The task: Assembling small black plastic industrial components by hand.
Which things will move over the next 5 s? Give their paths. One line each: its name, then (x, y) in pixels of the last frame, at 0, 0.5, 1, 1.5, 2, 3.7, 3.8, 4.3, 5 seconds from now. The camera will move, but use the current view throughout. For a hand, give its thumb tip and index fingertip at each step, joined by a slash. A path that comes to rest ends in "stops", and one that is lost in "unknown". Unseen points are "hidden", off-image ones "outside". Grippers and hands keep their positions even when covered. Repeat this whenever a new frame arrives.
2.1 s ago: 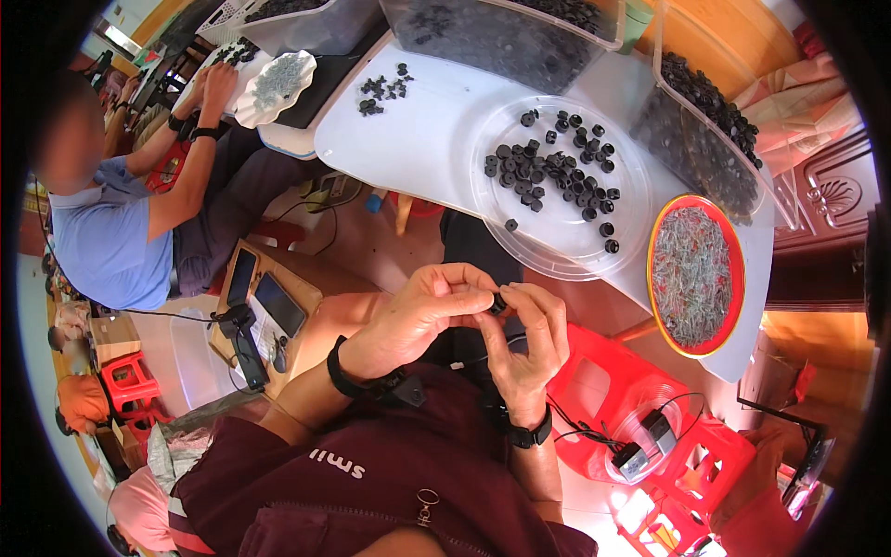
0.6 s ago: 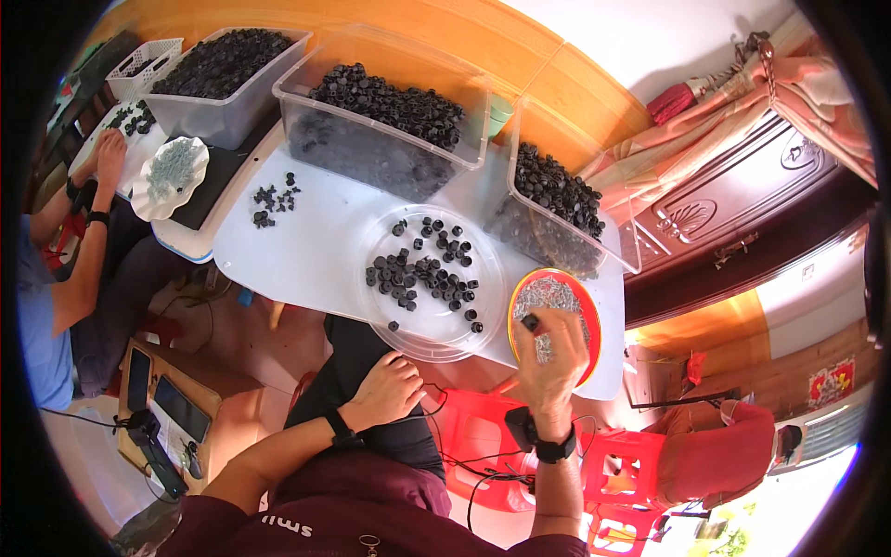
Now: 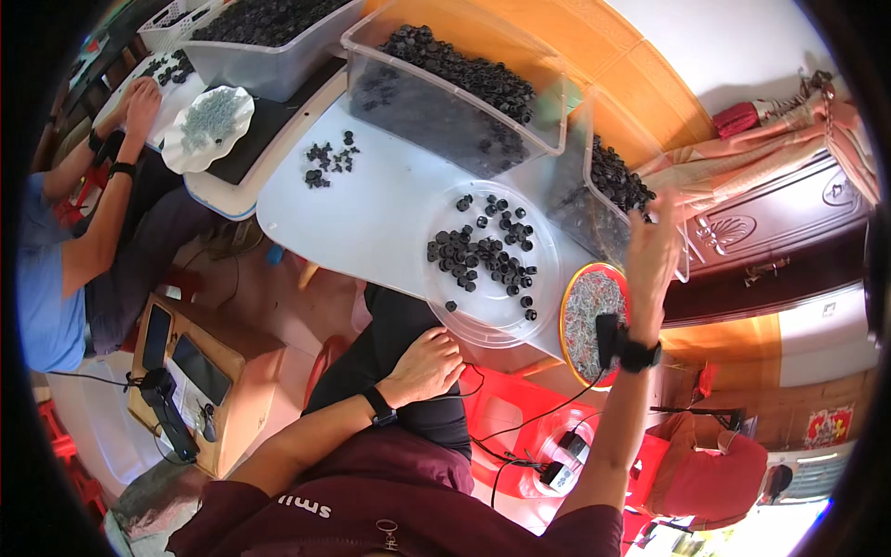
small black plastic disc insert: (450, 306) (450, 307) (456, 359) (450, 367) (449, 371) (455, 376) (455, 376) (453, 384) (535, 372)
left hand: (464, 366)/(453, 364) (463, 369)/(458, 365) (432, 344)/(446, 342) (433, 358)/(442, 352) (434, 361)/(442, 356) (442, 374)/(449, 360) (442, 374)/(448, 360) (445, 383)/(450, 375) (512, 329)/(525, 317)
right hand: (637, 214)/(658, 193) (458, 313)/(450, 298) (456, 365)/(456, 345) (536, 332)/(545, 318) (583, 308)/(588, 309) (462, 380)/(467, 373) (461, 381)/(467, 375) (452, 387)/(462, 379) (518, 372)/(535, 363)

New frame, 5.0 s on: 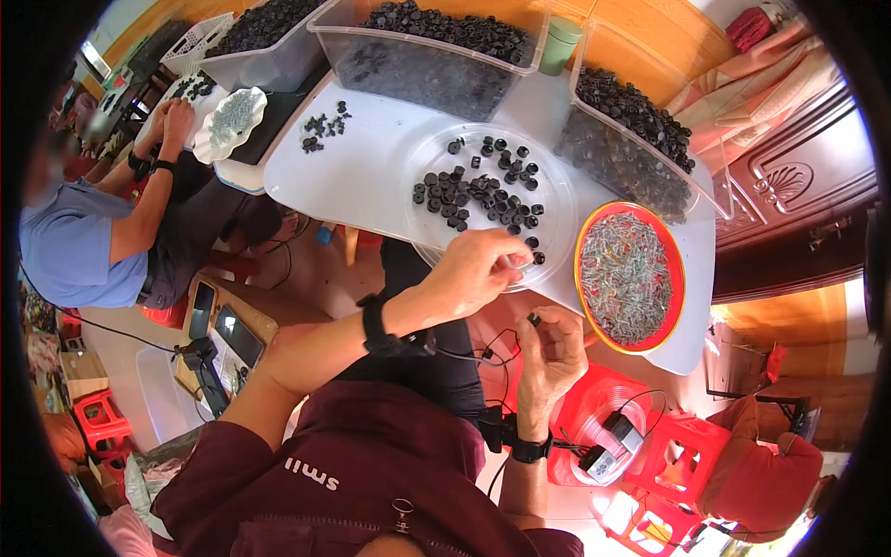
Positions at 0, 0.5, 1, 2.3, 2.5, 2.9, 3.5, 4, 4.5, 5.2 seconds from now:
small black plastic disc insert: (533, 320) (533, 327) (483, 326) (431, 322) (431, 323) (430, 325) (428, 324) (429, 326) (427, 324) hidden
hollow black plastic cap: (537, 258) (536, 254) (439, 281) (429, 315) (430, 318) (428, 320) (425, 321) (427, 323) (425, 322) (422, 313)
left hand: (516, 275)/(529, 261) (530, 258)/(538, 248) (434, 288)/(450, 269) (412, 317)/(429, 302) (416, 318)/(431, 305) (411, 322)/(427, 307) (410, 324)/(424, 306) (410, 328)/(427, 309) (412, 328)/(429, 309) (412, 314)/(423, 305)
right hand: (521, 324)/(540, 314) (525, 332)/(537, 322) (475, 335)/(488, 319) (427, 333)/(438, 318) (428, 334)/(441, 324) (425, 337)/(441, 328) (425, 335)/(439, 329) (424, 336)/(439, 332) (423, 334)/(435, 329) (418, 324)/(433, 311)

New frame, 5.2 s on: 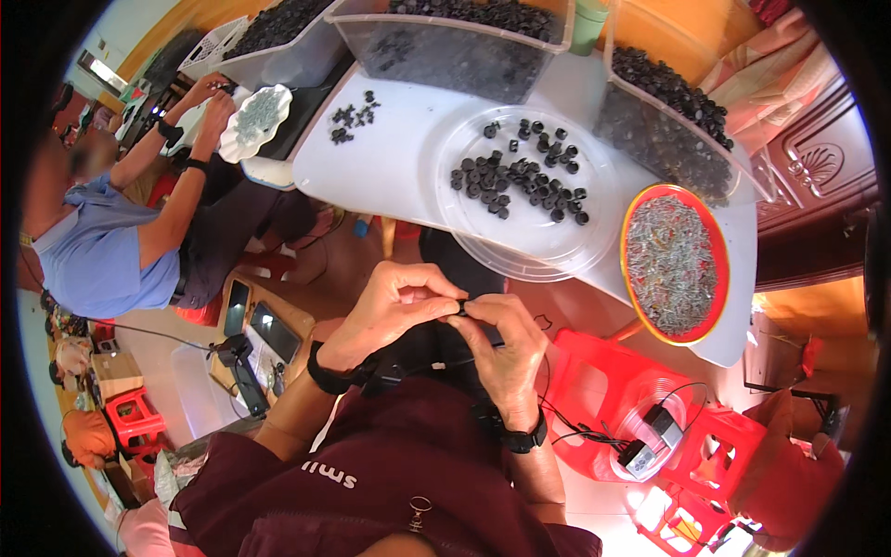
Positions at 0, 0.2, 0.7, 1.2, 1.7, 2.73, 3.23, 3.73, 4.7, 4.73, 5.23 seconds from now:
small black plastic disc: hidden hidden hidden hidden hidden hidden (534, 197) (535, 210) (517, 240) (520, 239) (525, 235)
left hand: (451, 308)/(463, 298) (451, 304)/(467, 296) (452, 298)/(470, 289) (453, 302)/(466, 290) (444, 294)/(460, 273) (512, 309)/(510, 294) (513, 309)/(509, 297) (472, 254)/(489, 254) (503, 235)/(516, 231) (505, 234)/(517, 230) (514, 230)/(522, 227)
right hand: (458, 318)/(474, 304) (460, 315)/(475, 304) (462, 306)/(471, 296) (458, 302)/(469, 287) (462, 306)/(477, 287) (640, 148)/(641, 128) (542, 206)/(535, 188) (534, 221)/(539, 203) (517, 254)/(525, 243) (518, 254)/(526, 243) (520, 247)/(530, 237)

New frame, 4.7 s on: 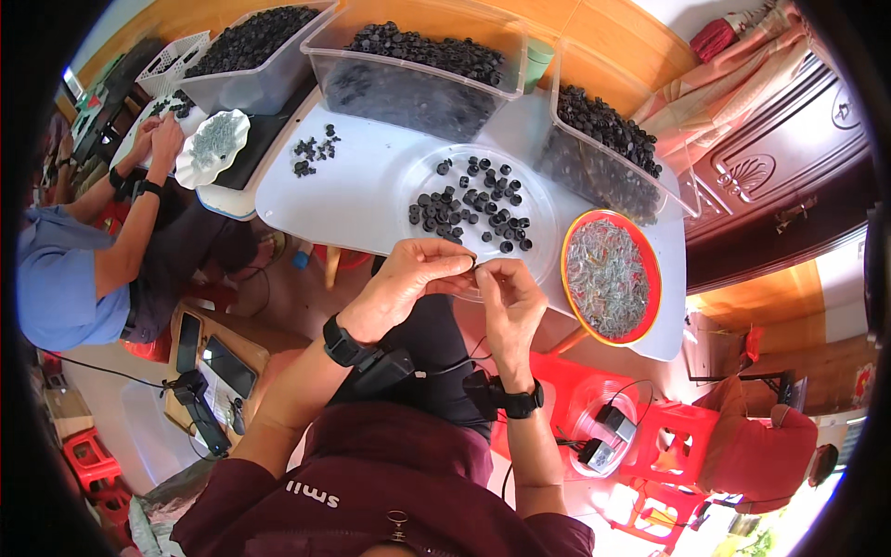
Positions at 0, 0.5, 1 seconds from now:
small black plastic disc: (475, 265) (479, 261) (506, 272)
left hand: (462, 261)/(471, 256) (470, 257)/(476, 254) (462, 256)/(470, 232)
right hand: (474, 278)/(481, 268) (475, 272)/(483, 262) (506, 278)/(511, 274)

